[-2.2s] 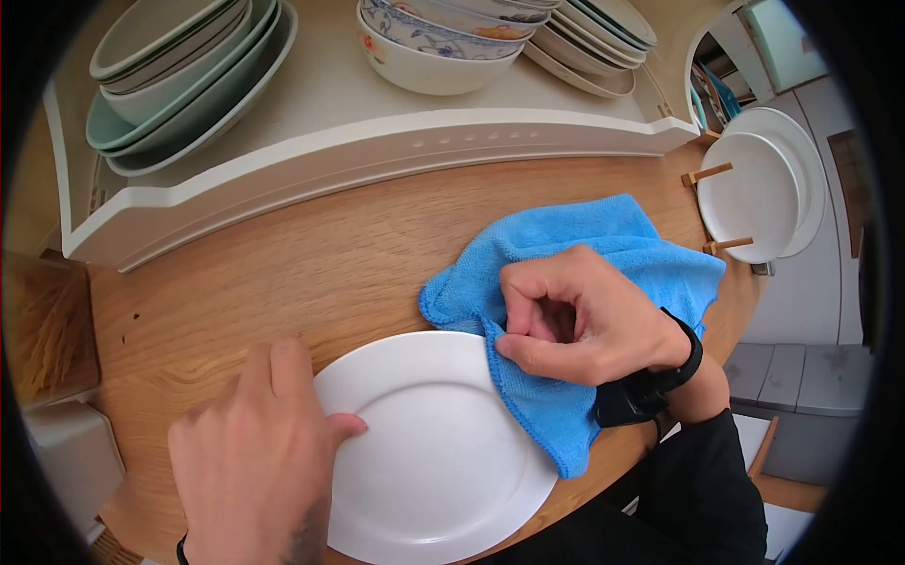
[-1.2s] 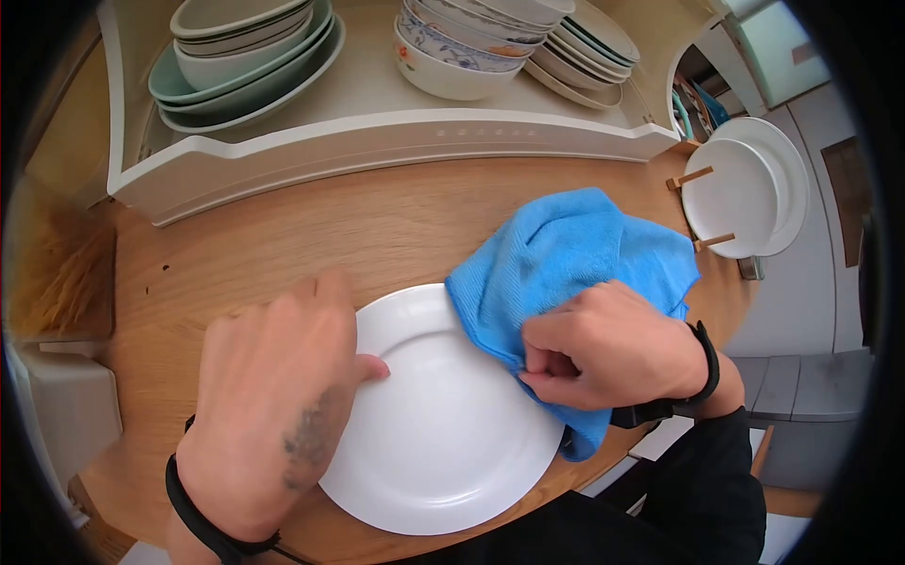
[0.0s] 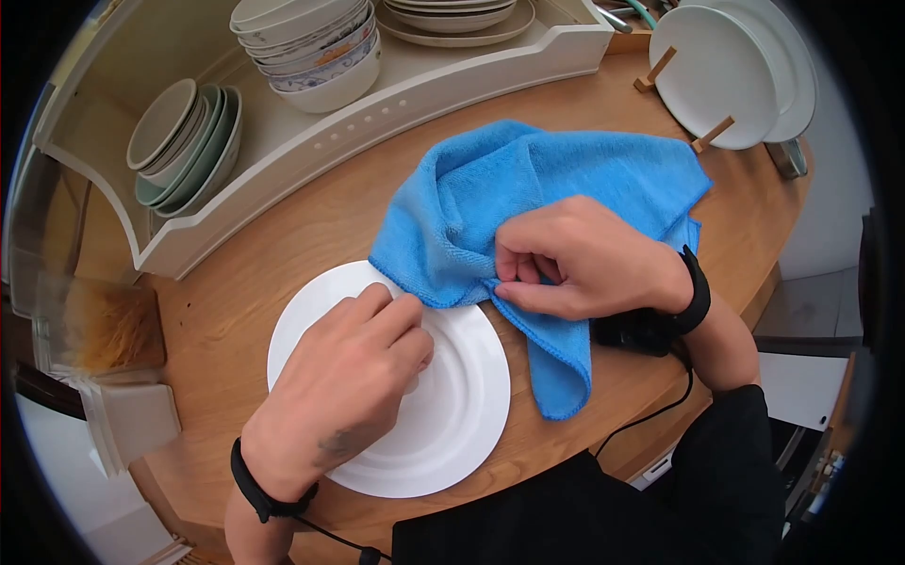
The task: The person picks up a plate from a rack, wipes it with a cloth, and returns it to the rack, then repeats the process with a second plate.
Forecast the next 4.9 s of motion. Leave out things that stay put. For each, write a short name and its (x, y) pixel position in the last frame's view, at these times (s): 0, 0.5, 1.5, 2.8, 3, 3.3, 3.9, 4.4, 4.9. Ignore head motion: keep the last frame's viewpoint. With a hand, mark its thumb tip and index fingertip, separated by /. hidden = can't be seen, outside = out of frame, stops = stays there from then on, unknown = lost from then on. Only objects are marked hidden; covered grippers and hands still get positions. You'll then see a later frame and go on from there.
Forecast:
white dinner plate: (390, 379) (390, 379) (390, 379) (393, 377) (385, 381) (377, 380) (370, 377) (391, 366) (392, 367)
blue microfiber cloth: (537, 219) (527, 233) (550, 255) (481, 283) (467, 274) (501, 246) (584, 293) (563, 342) (539, 331)
left hand: (404, 368)/(408, 363) (377, 387)/(375, 373) (404, 460)/(406, 456) (375, 495)/(353, 461) (354, 496)/(350, 461) (357, 498)/(353, 459) (358, 505)/(369, 471) (342, 489)/(361, 460) unknown
right hand: (511, 292)/(523, 277) (503, 294)/(513, 283) (508, 299)/(519, 283) (306, 355)/(305, 333) (334, 373)/(320, 355) (398, 320)/(377, 320) (500, 450)/(491, 441) (403, 465)/(386, 465) unknown

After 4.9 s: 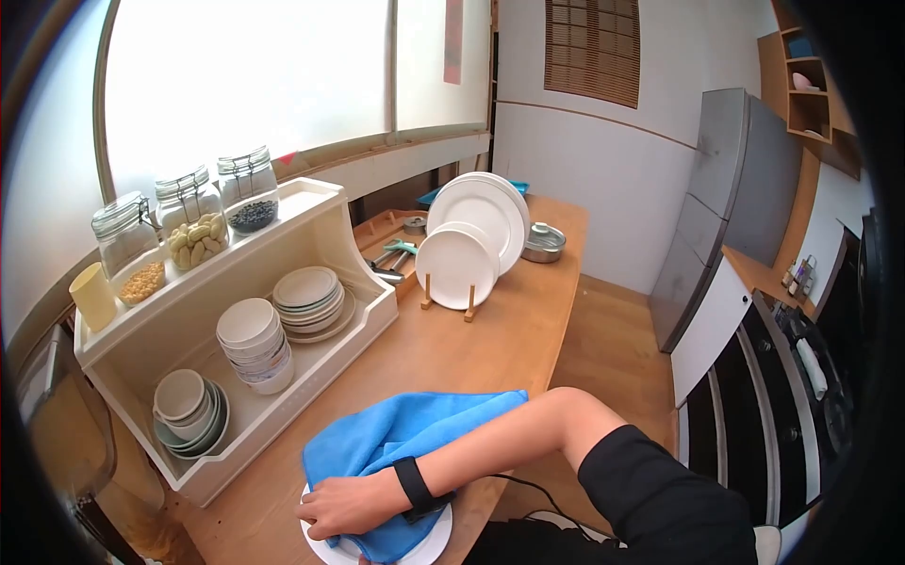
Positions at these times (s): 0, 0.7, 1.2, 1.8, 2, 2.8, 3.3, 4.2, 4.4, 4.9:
blue microfiber cloth: (423, 435) (401, 434) (420, 422) (389, 425) (380, 441) (390, 467) (372, 455) (387, 424) (384, 424) (380, 427)

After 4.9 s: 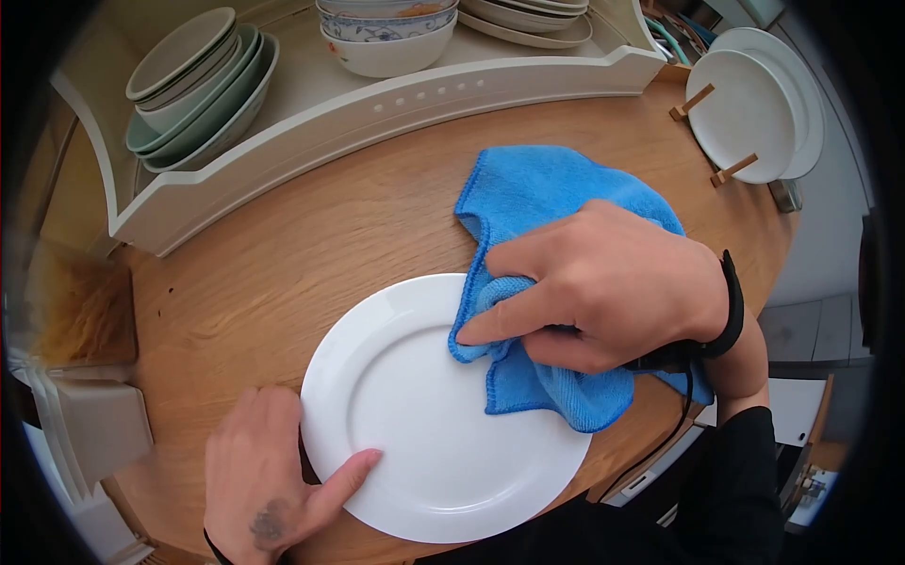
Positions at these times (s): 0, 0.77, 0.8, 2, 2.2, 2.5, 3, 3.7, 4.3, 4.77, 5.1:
white dinner plate: (445, 408) (432, 360) (432, 360) (380, 350) (381, 351) (381, 351) (388, 367) (395, 372) (405, 379) stops
blue microfiber cloth: (566, 268) (562, 262) (561, 262) (548, 343) (559, 326) (554, 324) (561, 299) (533, 272) (568, 295) (581, 290) (597, 308)
left hand: (373, 455)/(300, 423) (391, 507)/(368, 387) (391, 506)/(367, 385) (416, 495)/(335, 400) (413, 500)/(339, 401) (409, 500)/(337, 403) (394, 489)/(341, 469) (410, 517)/(383, 507) (415, 527)/(373, 519) (416, 523)/(377, 511) (415, 527)/(384, 515)
right hand: (531, 337)/(487, 333) (503, 283)/(455, 271) (505, 286)/(460, 274) (470, 479)/(435, 451) (488, 466)/(465, 447) (493, 474)/(482, 446) (527, 434)/(529, 406) (484, 293)/(431, 264) (544, 326)/(486, 301) (546, 318)/(496, 295) (563, 356)/(515, 337)

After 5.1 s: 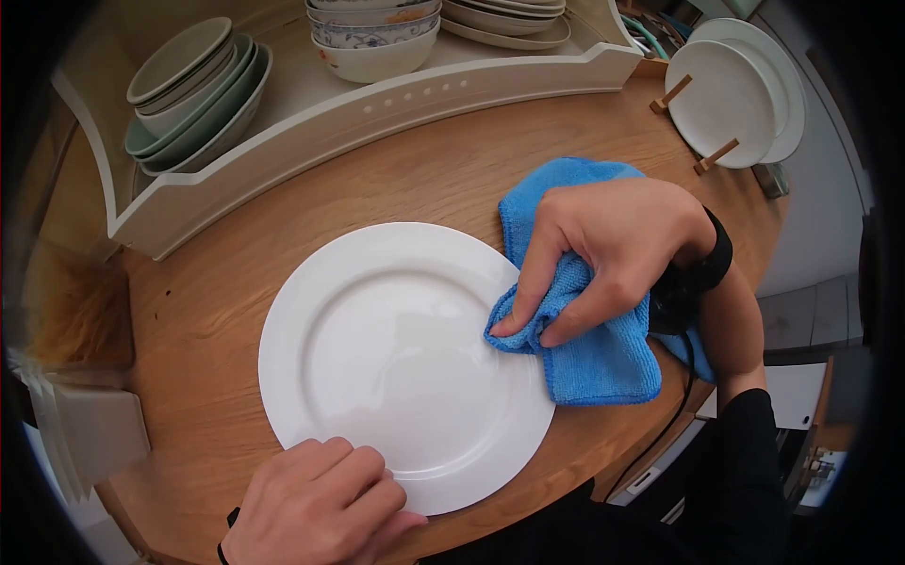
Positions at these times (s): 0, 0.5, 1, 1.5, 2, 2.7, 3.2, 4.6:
white dinner plate: (407, 367) (393, 365) (398, 368) (400, 369) (403, 369) (409, 370) (409, 370) (388, 374)
blue microfiber cloth: (585, 288) (532, 266) (537, 265) (545, 272) (593, 301) (581, 285) (617, 306) (595, 323)
left hand: (418, 520)/(385, 506) (406, 509)/(431, 479) (402, 516)/(424, 481) (403, 518)/(388, 498) (403, 517)/(384, 501) (411, 520)/(398, 496) (413, 521)/(403, 492) (406, 502)/(352, 473)
right hand: (556, 337)/(507, 322) (465, 271)/(428, 246) (488, 275)/(452, 268) (500, 308)/(456, 282) (580, 414)/(507, 400) (563, 348)/(516, 348) (543, 456)/(484, 434) (515, 470)/(460, 450)

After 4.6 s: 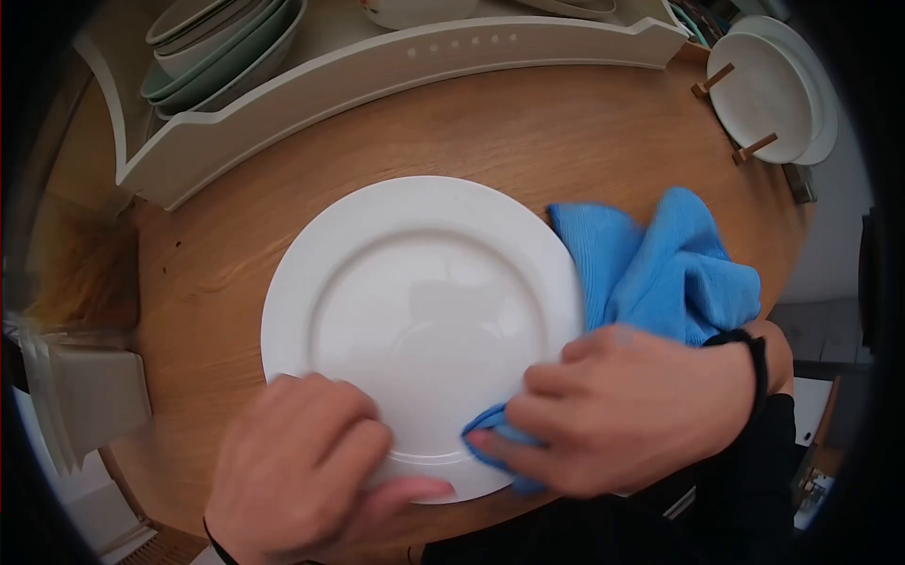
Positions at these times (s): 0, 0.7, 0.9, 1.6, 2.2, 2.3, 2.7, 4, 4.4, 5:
white dinner plate: (423, 336) (442, 313) (433, 314) (388, 328) (404, 330) (400, 330) (372, 336) (404, 330) (408, 340) (429, 318)
blue microfiber cloth: (648, 294) (653, 260) (663, 290) (637, 293) (633, 295) (630, 298) (599, 330) (619, 301) (629, 320) (629, 272)
left hand: (432, 483)/(375, 450) (416, 490)/(388, 402) (420, 486)/(391, 393) (387, 489)/(339, 354) (391, 494)/(310, 290) (391, 492)/(304, 288) (368, 461)/(300, 306) (306, 383)/(262, 402) (305, 382)/(263, 405) (334, 426)/(283, 297)
right hand: (552, 451)/(495, 427) (606, 394)/(537, 368) (541, 436)/(474, 401) (505, 439)/(435, 415) (496, 463)/(417, 463) (489, 471)/(413, 465) (464, 488)/(394, 457) (516, 461)/(434, 438) (512, 490)/(456, 460) (619, 394)/(547, 372)

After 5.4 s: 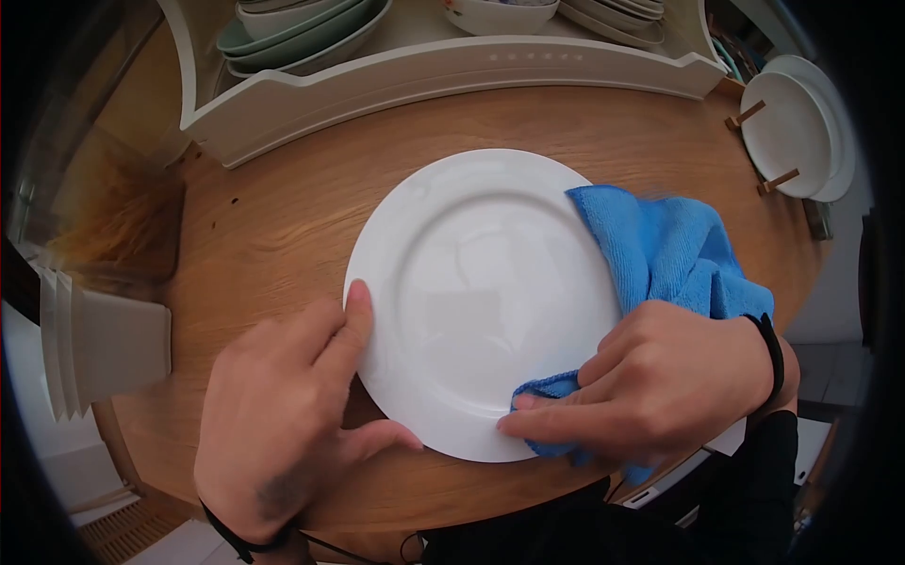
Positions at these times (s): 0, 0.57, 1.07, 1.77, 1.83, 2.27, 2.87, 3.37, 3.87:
white dinner plate: (486, 302) (466, 311) (481, 321) (470, 297) (469, 301) (401, 361) (466, 249) (471, 263) (474, 262)
blue microfiber cloth: (665, 285) (652, 300) (664, 308) (654, 297) (655, 299) (653, 267) (691, 211) (695, 243) (697, 268)
left hand: (406, 441)/(370, 290) (455, 448)/(400, 416) (424, 448)/(369, 299) (424, 507)/(426, 452) (427, 512)/(428, 459) (454, 559)/(476, 489) (381, 407)/(376, 295) (378, 411)/(379, 302) (408, 424)/(392, 327)
right hand: (592, 435)/(522, 410) (538, 461)/(502, 420) (562, 455)/(514, 414) (559, 418)/(511, 383) (558, 427)/(508, 395) (539, 398)/(490, 352) (612, 244)/(537, 182) (642, 344)/(572, 293) (565, 389)/(523, 346)

